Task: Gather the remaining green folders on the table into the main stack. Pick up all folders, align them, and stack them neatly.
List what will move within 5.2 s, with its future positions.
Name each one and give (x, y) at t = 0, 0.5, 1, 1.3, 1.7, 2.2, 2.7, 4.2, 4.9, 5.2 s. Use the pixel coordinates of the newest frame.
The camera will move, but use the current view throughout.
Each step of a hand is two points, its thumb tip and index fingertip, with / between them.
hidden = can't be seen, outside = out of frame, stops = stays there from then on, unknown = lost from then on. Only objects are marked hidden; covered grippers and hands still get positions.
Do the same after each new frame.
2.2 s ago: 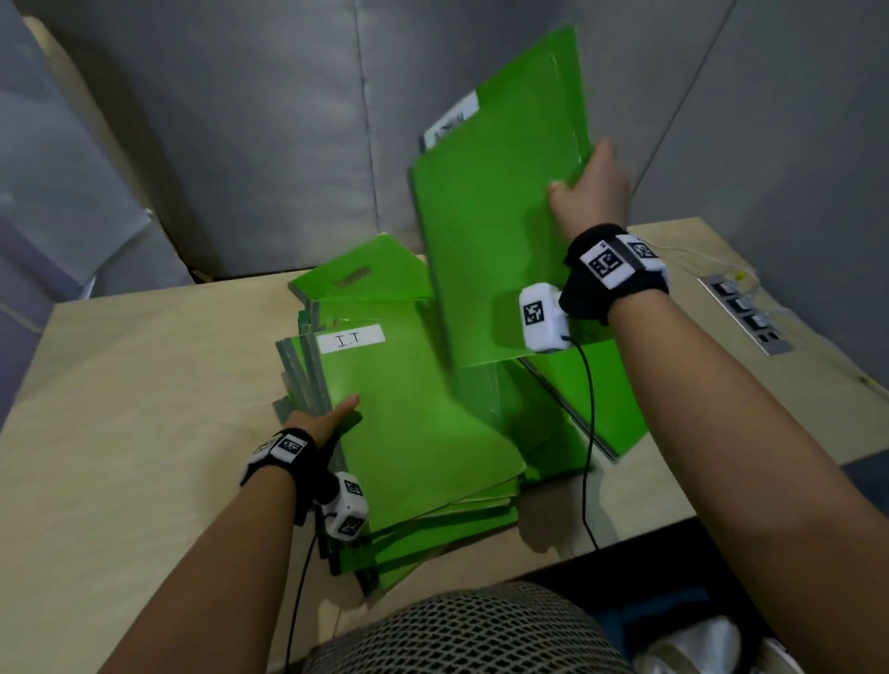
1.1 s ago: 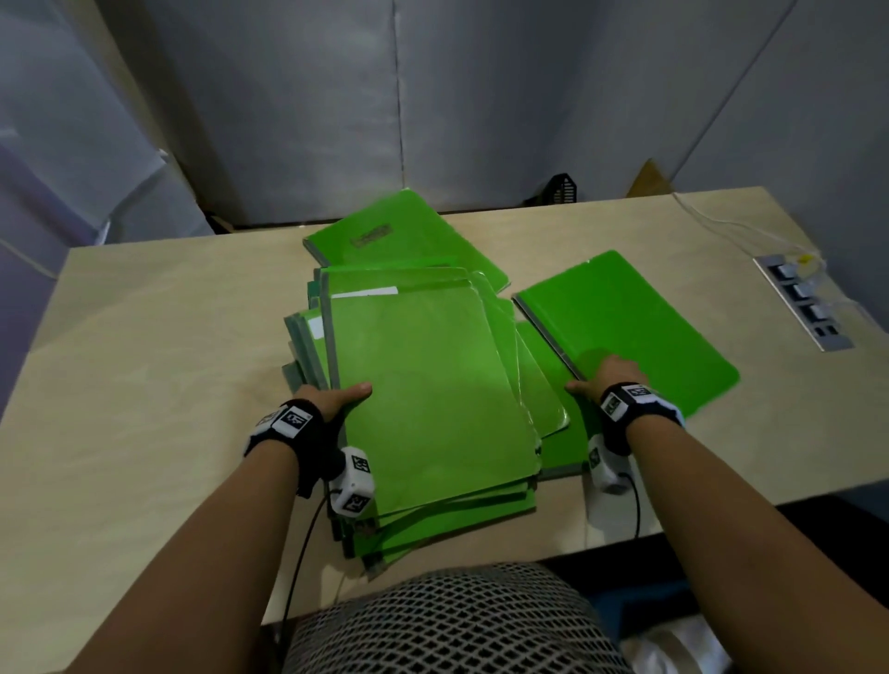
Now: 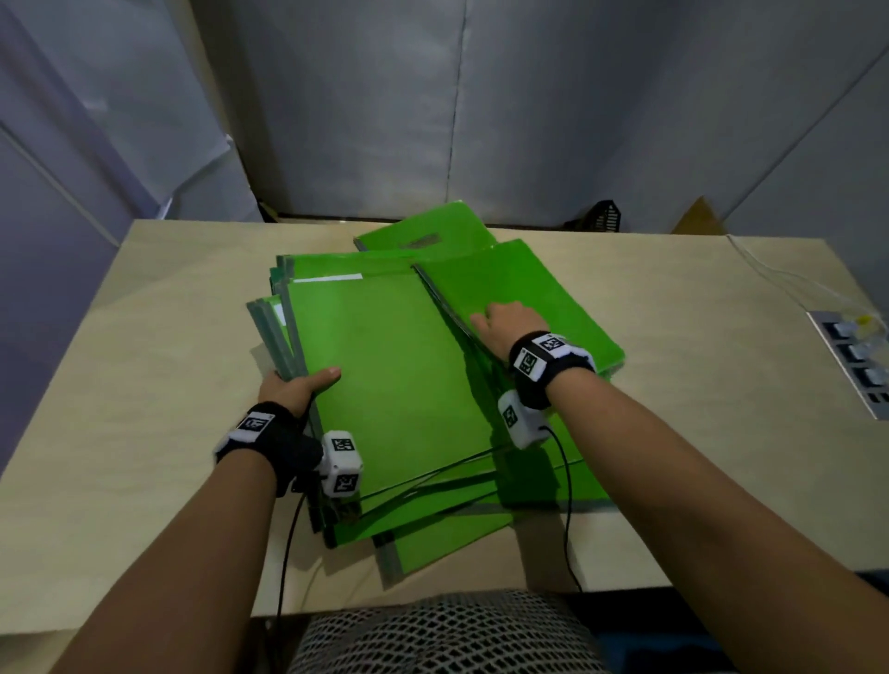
stack of green folders: (389, 399) (387, 398) (384, 404) (383, 409) (382, 409) (386, 412) (403, 419) (432, 377) (496, 297) (503, 248)
light green folder with white tab label: (393, 382) (393, 385) (380, 390) (355, 395) (357, 397) (355, 399) (412, 398) hidden hidden hidden
plain green folder with grey spine: (521, 308) (516, 325) (493, 363) (462, 375) (468, 384) (473, 392) (615, 276) (446, 389) (542, 361) (542, 323)
left hand: (337, 367)/(299, 374) (337, 374)/(286, 384) (338, 377)/(288, 388) (339, 376)/(288, 387) (337, 380)/(284, 391) (337, 379)/(302, 378) (349, 384)/(315, 373) (382, 371)/(358, 342) (437, 313)/(394, 258) (429, 301)/(392, 245)
right hand: (476, 314)/(495, 331) (531, 383)/(595, 334) (538, 383)/(595, 365) (506, 370)/(550, 381) (516, 379)/(543, 365) (536, 372)/(546, 361) (645, 224)/(650, 217) (499, 344)/(546, 350) (553, 299)/(571, 282) (554, 291)/(589, 254)

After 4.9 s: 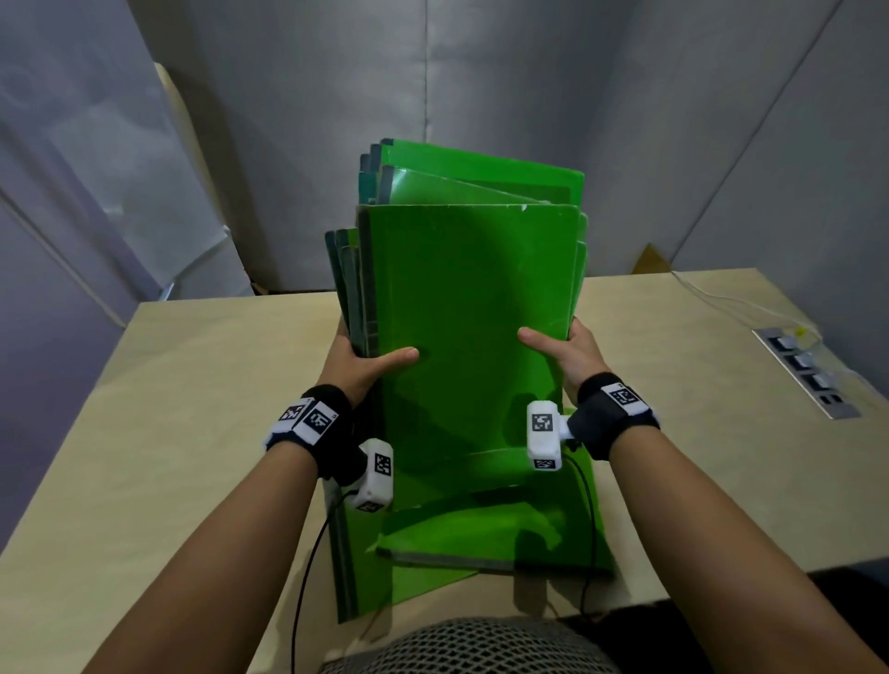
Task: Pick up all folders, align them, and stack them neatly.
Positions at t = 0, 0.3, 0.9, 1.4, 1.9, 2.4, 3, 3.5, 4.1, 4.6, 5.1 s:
stack of green folders: (465, 333) (466, 292) (474, 341) (477, 344) (521, 370) (523, 404) (523, 409) (540, 401) (533, 419) (520, 443) (519, 446)
plain green folder with grey spine: (472, 341) (470, 312) (474, 375) (485, 362) (521, 378) (525, 410) (526, 413) (542, 406) (537, 425) (526, 448) (523, 450)
green folder labelled HR: (493, 521) (493, 521) (493, 521) (493, 521) (530, 527) (492, 516) (491, 533) (439, 453) (417, 448) (405, 449) (401, 313)
light green folder with grey spine: (372, 563) (372, 563) (372, 563) (372, 563) (372, 563) (372, 563) (372, 563) (372, 563) (375, 494) (364, 493) (355, 359)
left hand: (416, 351)/(376, 310) (408, 342)/(374, 298) (435, 400)/(387, 349) (438, 396)/(387, 374) (451, 534)/(410, 435) (408, 466)/(384, 414) (419, 508)/(382, 476) (374, 394)/(379, 360) (394, 427)/(323, 442) (378, 436)/(334, 446) (374, 274)/(369, 259)
right hand: (511, 328)/(529, 316) (512, 323)/(539, 291) (517, 373)/(534, 341) (522, 335)/(539, 323) (548, 332)/(586, 343) (549, 366)/(586, 376) (556, 366)/(586, 379) (572, 357)/(607, 368) (562, 379)/(597, 393) (552, 412)/(582, 429) (543, 408)/(578, 429)

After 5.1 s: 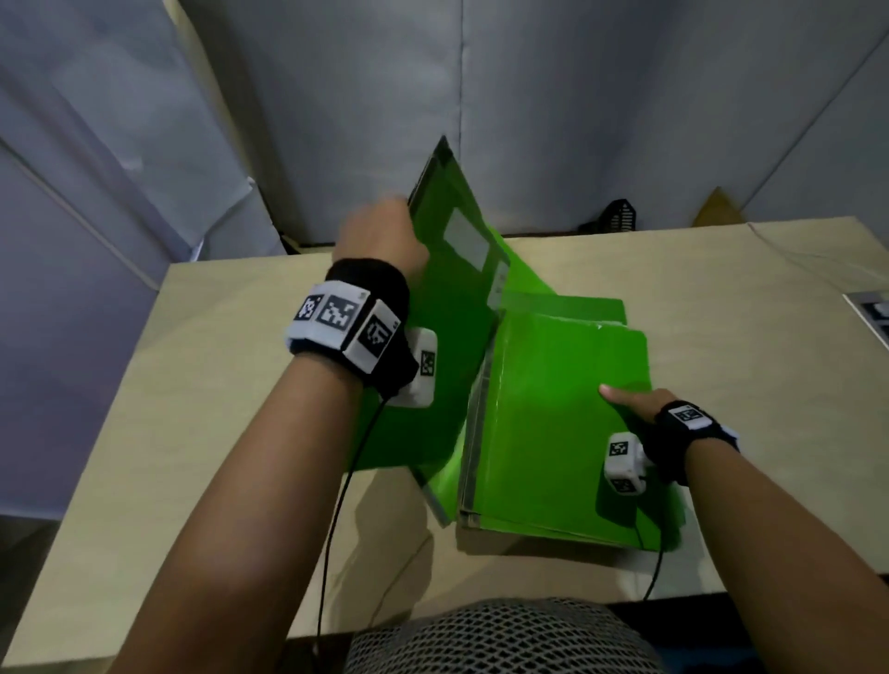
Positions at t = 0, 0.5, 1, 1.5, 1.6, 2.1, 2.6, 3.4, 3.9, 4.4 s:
stack of green folders: (563, 424) (576, 444) (567, 433) (560, 433) (561, 431) (564, 426) (558, 430) (555, 440) (566, 442) (586, 422)
plain green folder with grey spine: (567, 428) (581, 477) hidden hidden hidden hidden hidden hidden hidden hidden
green folder labelled HR: (444, 313) (497, 327) (567, 443) (562, 443) (564, 441) (567, 437) (563, 437) (563, 439) (572, 445) (593, 428)
light green folder with grey spine: (389, 424) (395, 383) hidden hidden hidden hidden hidden hidden hidden hidden
green folder labelled DOCUMENT: (444, 479) (444, 479) (444, 479) (421, 380) (419, 378) (430, 305) (397, 198) (516, 316) (474, 350) (398, 380)
green folder with grey label patch: (517, 275) (517, 275) (517, 275) (517, 275) (517, 275) (517, 275) (517, 275) (448, 240) (400, 271) (372, 288)
left hand: (407, 241)/(401, 223) (425, 259)/(414, 233) (500, 374)/(466, 368) (433, 407)/(408, 410) (441, 393)/(406, 414) (402, 309)/(393, 275) (356, 202)/(324, 181) (463, 313)/(424, 316) (417, 352)/(379, 355) (339, 372)/(318, 377)
right hand: (593, 386)/(629, 407) (630, 370)/(625, 372) (593, 400)/(609, 403) (587, 392)/(611, 404) (587, 393)/(613, 404) (581, 388)/(615, 401) (588, 388)/(620, 405) (590, 392)/(615, 412) (633, 356)/(641, 411) (660, 343)/(672, 395)

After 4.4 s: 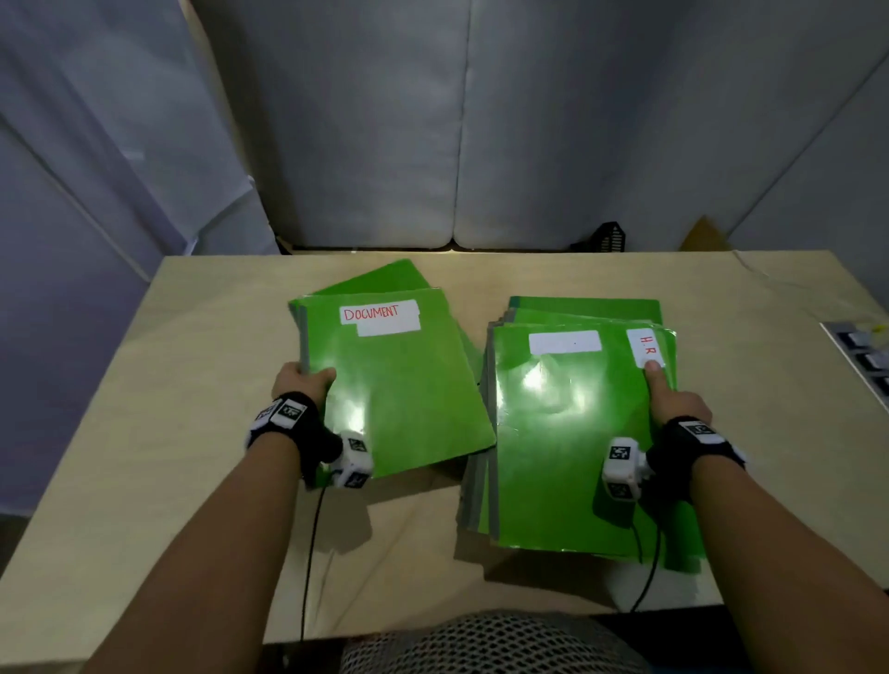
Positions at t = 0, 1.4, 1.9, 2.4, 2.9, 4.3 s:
stack of green folders: (576, 434) (552, 454) (541, 438) (512, 330) (509, 282) (517, 286)
green folder labelled HR: (583, 439) (565, 462) hidden hidden hidden hidden
green folder labelled DOCUMENT: (396, 382) (485, 355) (548, 444) (528, 351) (518, 326) (524, 352)
green folder with grey label patch: (375, 289) (456, 239) hidden hidden hidden hidden
left hand: (334, 372)/(311, 376) (429, 329)/(410, 327) (494, 400)/(443, 390) (467, 333)/(451, 336) (442, 343)/(420, 296) (378, 219)/(406, 192)
right hand: (651, 358)/(660, 410) (640, 381)/(617, 416) (577, 400)/(604, 423) (556, 326)/(595, 321) (541, 315)/(577, 286) (627, 203)/(612, 216)

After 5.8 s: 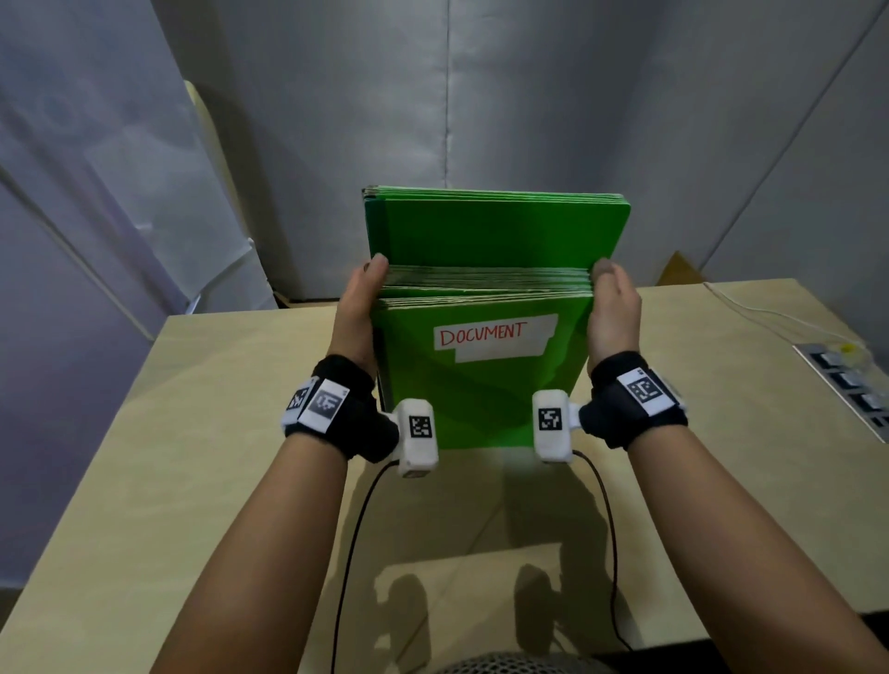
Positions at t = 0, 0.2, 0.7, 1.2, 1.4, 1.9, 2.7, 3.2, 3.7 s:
stack of green folders: (489, 322) (488, 319) (487, 323) (487, 326) (484, 321) (484, 312) (521, 356) (574, 390) (611, 374)
green folder labelled DOCUMENT: (482, 372) (481, 370) (480, 371) (482, 375) (480, 370) (481, 362) (525, 366) (576, 396) (615, 378)
left hand: (391, 257)/(401, 263) (394, 278)/(397, 261) (383, 261)/(399, 256) (426, 407)/(398, 354) (414, 402)/(399, 355) (438, 389)/(396, 352) (477, 418)/(458, 410) (543, 421)/(521, 429) (593, 404)/(560, 404)
right hand: (593, 267)/(577, 275) (596, 264)/(577, 276) (588, 273)/(584, 273) (537, 399)/(551, 355) (535, 396)/(550, 365) (532, 391)/(547, 359) (592, 391)/(601, 380) (648, 417)/(663, 418) (690, 389)/(696, 395)

